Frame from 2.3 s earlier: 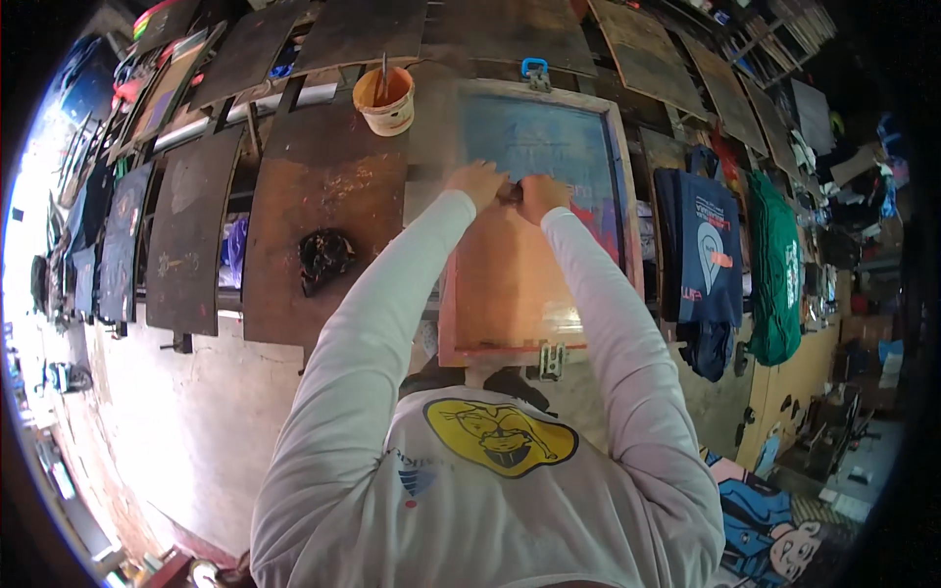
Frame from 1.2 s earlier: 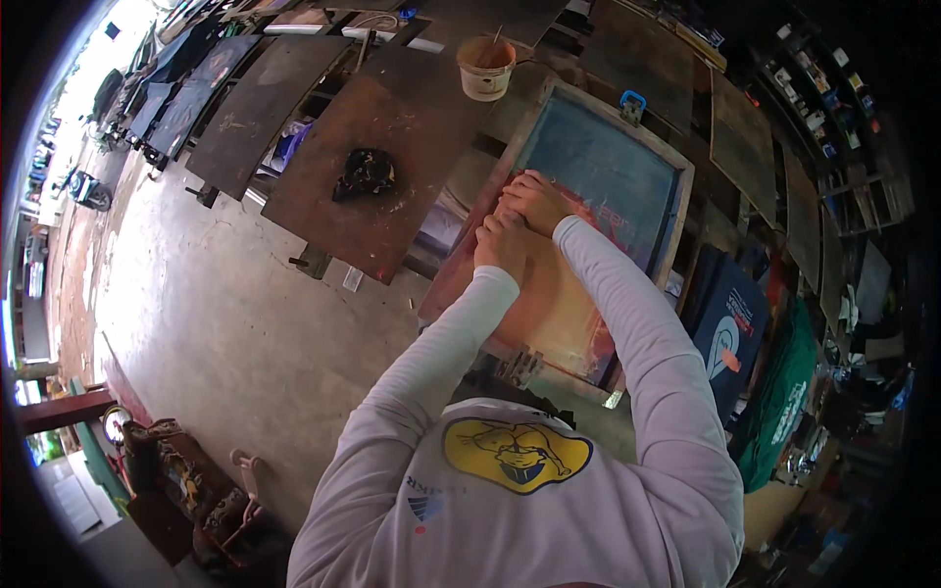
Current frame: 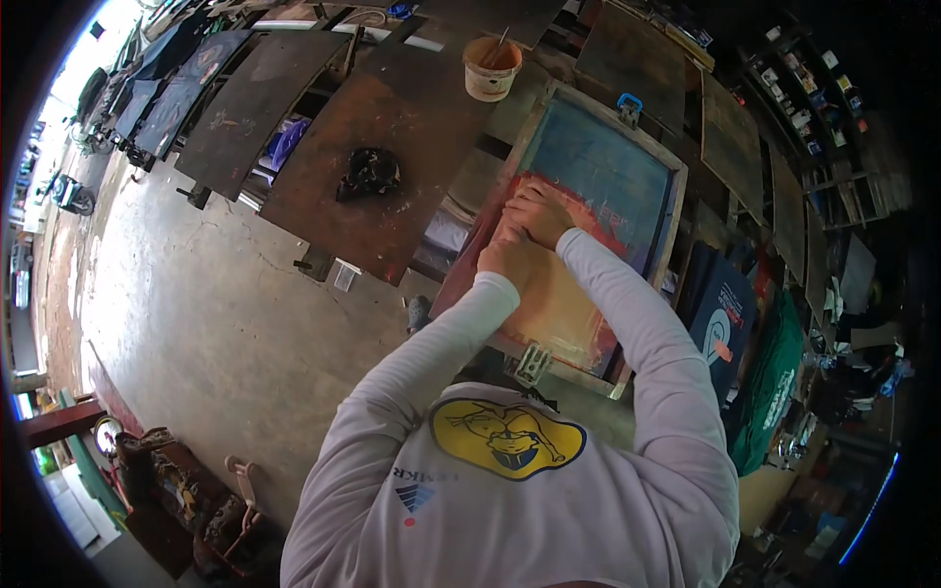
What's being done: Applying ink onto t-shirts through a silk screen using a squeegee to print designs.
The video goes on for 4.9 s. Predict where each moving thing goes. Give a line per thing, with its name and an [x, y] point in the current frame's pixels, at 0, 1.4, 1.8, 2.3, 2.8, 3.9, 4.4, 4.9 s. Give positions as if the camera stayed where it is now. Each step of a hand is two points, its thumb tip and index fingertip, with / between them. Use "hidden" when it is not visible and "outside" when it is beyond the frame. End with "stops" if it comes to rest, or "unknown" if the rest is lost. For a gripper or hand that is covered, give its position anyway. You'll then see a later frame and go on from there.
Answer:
wooden squeegee: [520, 223] [507, 246] [537, 259] [542, 255] [522, 211] [553, 253] [545, 284] [511, 276]
left hand: [513, 253]/[506, 240] [500, 270]/[494, 256] [533, 282]/[526, 270] [536, 279]/[534, 265] [522, 241]/[512, 226] [524, 250]/[533, 227] [528, 252]/[551, 239] [502, 254]/[520, 241]
right hand: [516, 220]/[511, 214] [504, 237]/[498, 228] [536, 248]/[532, 245] [547, 252]/[543, 242] [522, 204]/[515, 197] [570, 276]/[581, 262] [555, 310]/[568, 313] [499, 313]/[508, 316]

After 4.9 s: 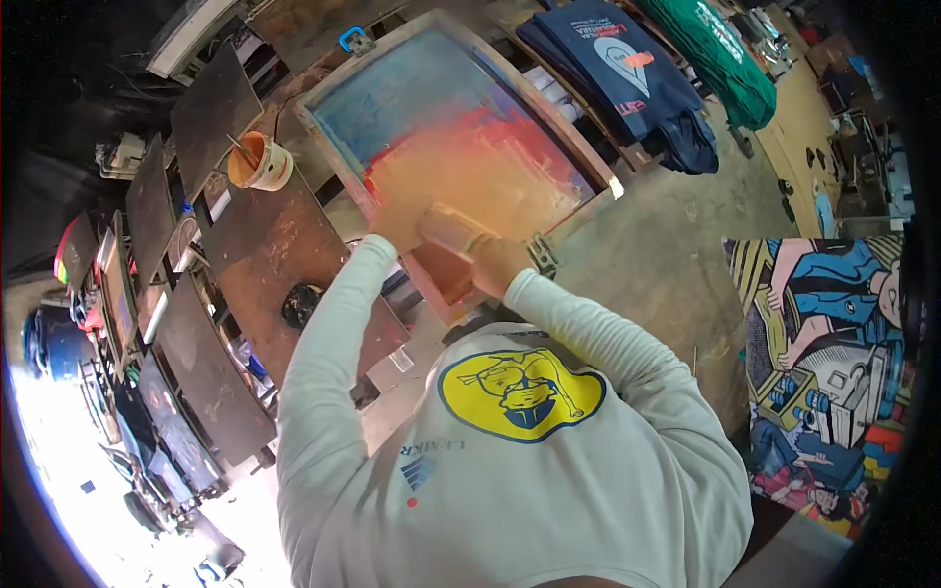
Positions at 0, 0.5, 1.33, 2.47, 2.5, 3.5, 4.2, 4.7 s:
wooden squeegee: [451, 232] [445, 223] [438, 246] [496, 183] [503, 176] [437, 220] [482, 264] [454, 211]
left hand: [428, 230]/[424, 208] [433, 218]/[429, 188] [423, 230]/[421, 214] [469, 179]/[462, 156] [481, 172]/[476, 149] [422, 237]/[401, 220] [474, 279]/[445, 270] [450, 230]/[411, 227]
right hand: [479, 261]/[487, 253] [464, 246]/[482, 230] [460, 276]/[470, 264] [512, 211]/[523, 209] [522, 207]/[533, 206] [473, 227]/[478, 218] [512, 257]/[507, 236] [479, 209]/[474, 185]

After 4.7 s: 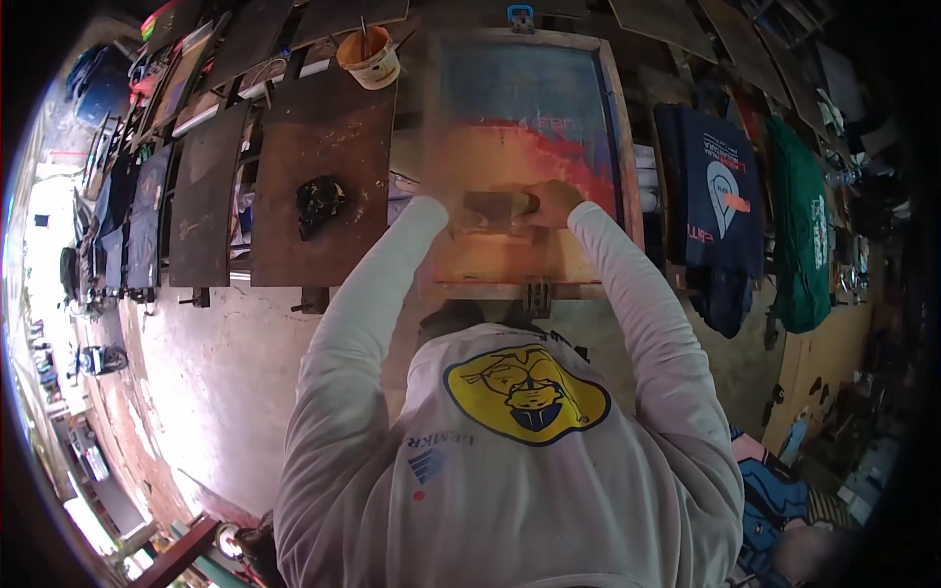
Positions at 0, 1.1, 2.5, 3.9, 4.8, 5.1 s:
wooden squeegee: [496, 210] [497, 247] [507, 204] [495, 262] [493, 226] [503, 215]
left hand: [481, 223]/[452, 198] [466, 260]/[460, 222] [474, 221]/[481, 182] [461, 266]/[465, 241] [472, 243]/[468, 209] [478, 225]/[481, 192]
right hand: [517, 224]/[527, 201] [531, 263]/[528, 235] [519, 212]/[530, 172] [526, 264]/[523, 242] [520, 243]/[518, 214] [522, 233]/[524, 201]

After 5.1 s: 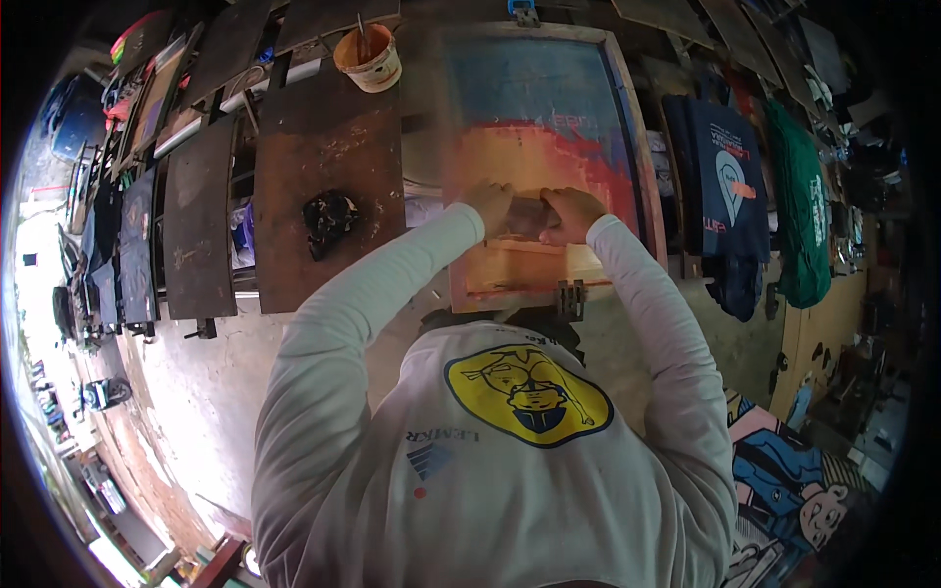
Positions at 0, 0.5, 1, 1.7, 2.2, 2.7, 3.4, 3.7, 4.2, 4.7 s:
wooden squeegee: [526, 219] [545, 223] [524, 236] [525, 199] [522, 252] [529, 261] [524, 213] [538, 214] [535, 178] [518, 266]
left hand: [502, 231]/[501, 196] [523, 212]/[538, 188] [493, 235]/[495, 219] [486, 204]/[488, 178] [485, 255]/[481, 229] [495, 255]/[493, 225] [496, 224]/[489, 190] [510, 208]/[517, 177] [501, 174]/[497, 150] [502, 277]/[487, 233]
right hand: [547, 237]/[546, 204] [555, 237]/[571, 213] [555, 247]/[545, 232] [547, 211]/[546, 187] [545, 268]/[545, 231] [552, 261]/[559, 239] [544, 231]/[550, 188] [549, 239]/[573, 204] [556, 189]/[564, 177] [554, 267]/[554, 245]

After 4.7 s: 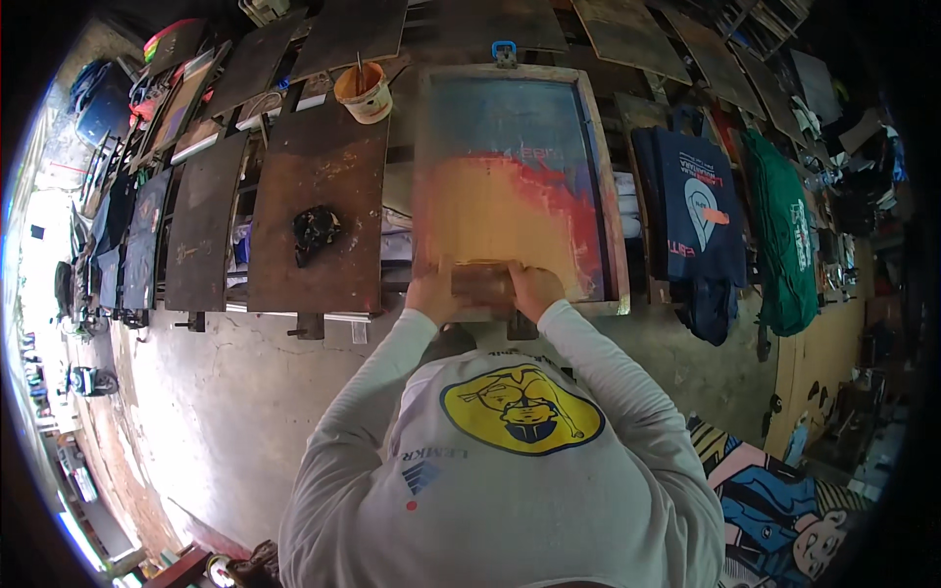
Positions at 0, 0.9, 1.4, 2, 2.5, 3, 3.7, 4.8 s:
wooden squeegee: [481, 282] [554, 233] [453, 256] [479, 250] [539, 233] [527, 228] [514, 223] [528, 265]
left hand: [464, 291]/[451, 248] [441, 174]/[468, 184] [418, 172]/[429, 180] [419, 184]/[446, 199] [429, 238]/[441, 232] [439, 292]/[445, 280] [407, 248]/[421, 229] [420, 178]/[437, 174]
right hand: [518, 287]/[518, 266] [542, 269]/[562, 276] [453, 300]/[474, 299] [477, 290]/[496, 292] [523, 270]/[533, 271] [537, 262]/[540, 260] [532, 264]/[530, 257] [512, 305]/[513, 306]

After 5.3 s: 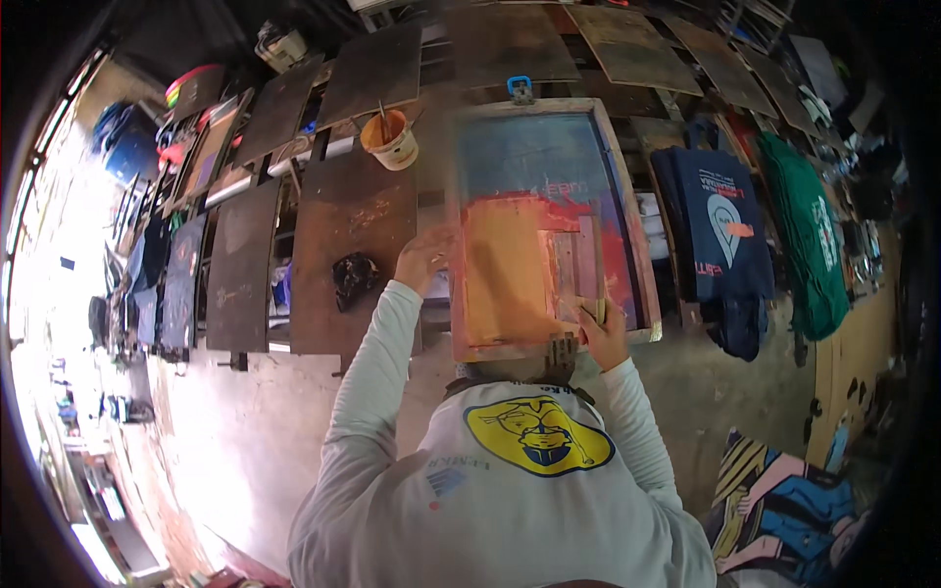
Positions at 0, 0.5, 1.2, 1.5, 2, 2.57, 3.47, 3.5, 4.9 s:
wooden squeegee: [576, 269] [580, 262] [575, 272] [546, 279] [525, 277] [520, 226] [503, 293] stops
left hand: [439, 247]/[447, 228] [441, 272]/[439, 247] [441, 290]/[448, 274] [419, 295]/[423, 281] [459, 275]/[453, 261] [485, 213]/[483, 199] [445, 306]/[433, 275] [441, 306]/[430, 276] [449, 165]/[472, 155]
right hand: [579, 311]/[579, 311] [594, 300]/[596, 302] [585, 306]/[589, 313] [550, 310]/[555, 316] [537, 308]/[548, 302] [545, 232]/[543, 222] [551, 303]/[542, 279] stops

